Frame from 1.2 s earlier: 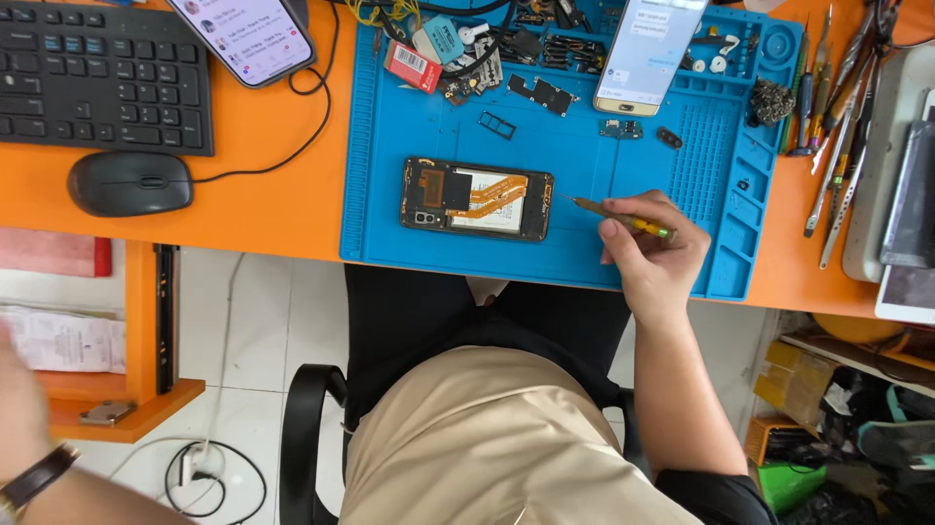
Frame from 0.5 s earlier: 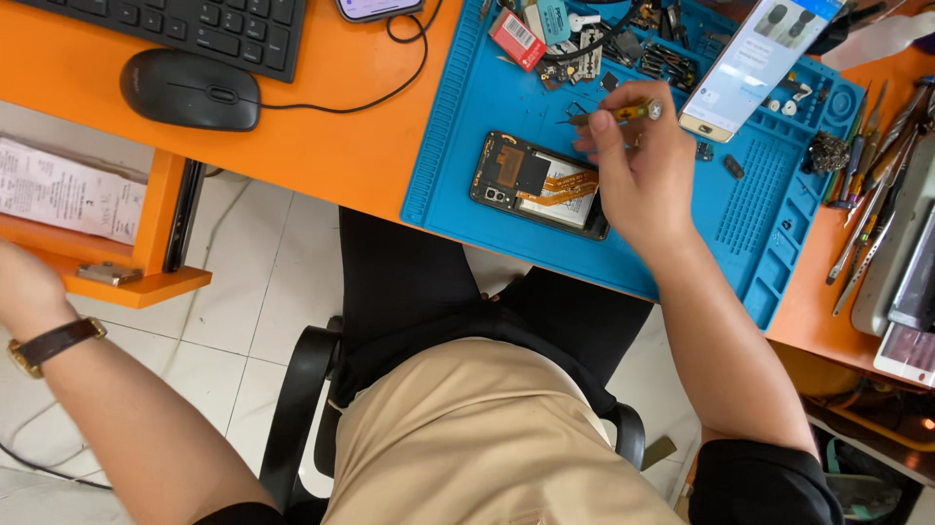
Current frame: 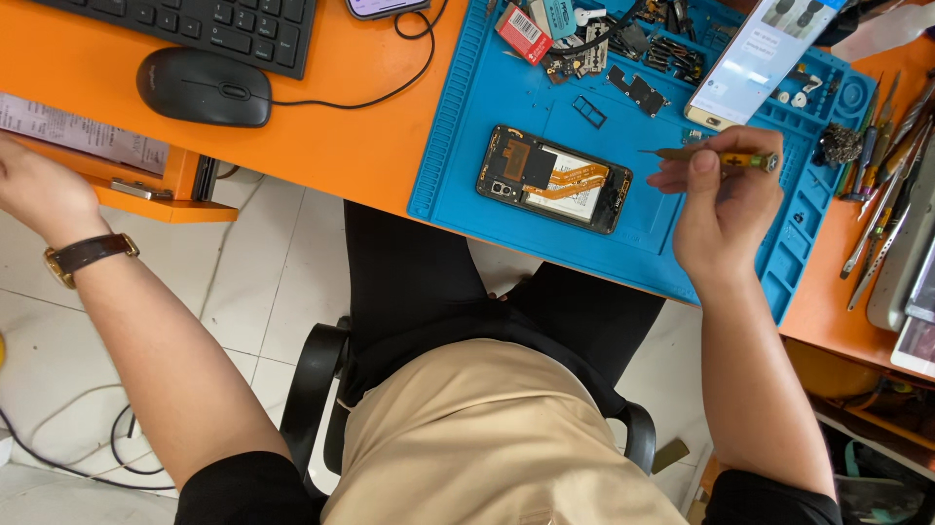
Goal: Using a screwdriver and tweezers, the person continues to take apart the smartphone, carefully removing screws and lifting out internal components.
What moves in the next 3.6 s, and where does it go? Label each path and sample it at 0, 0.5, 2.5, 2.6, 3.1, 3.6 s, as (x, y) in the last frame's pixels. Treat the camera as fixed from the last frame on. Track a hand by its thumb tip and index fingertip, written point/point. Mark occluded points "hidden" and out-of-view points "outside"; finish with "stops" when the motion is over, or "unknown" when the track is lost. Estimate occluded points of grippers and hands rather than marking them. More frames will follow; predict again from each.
yellow-green screwdriver: (716, 156) (628, 121) hidden hidden hidden hidden
black wired mouse: (203, 88) (203, 88) (203, 88) (201, 122) (290, 159) (346, 145)
right hand: (701, 155)/(711, 151) (608, 135)/(608, 116) (276, 221)/(241, 157) (251, 191)/(187, 137) (296, 170)/(326, 129) (324, 170)/(341, 105)

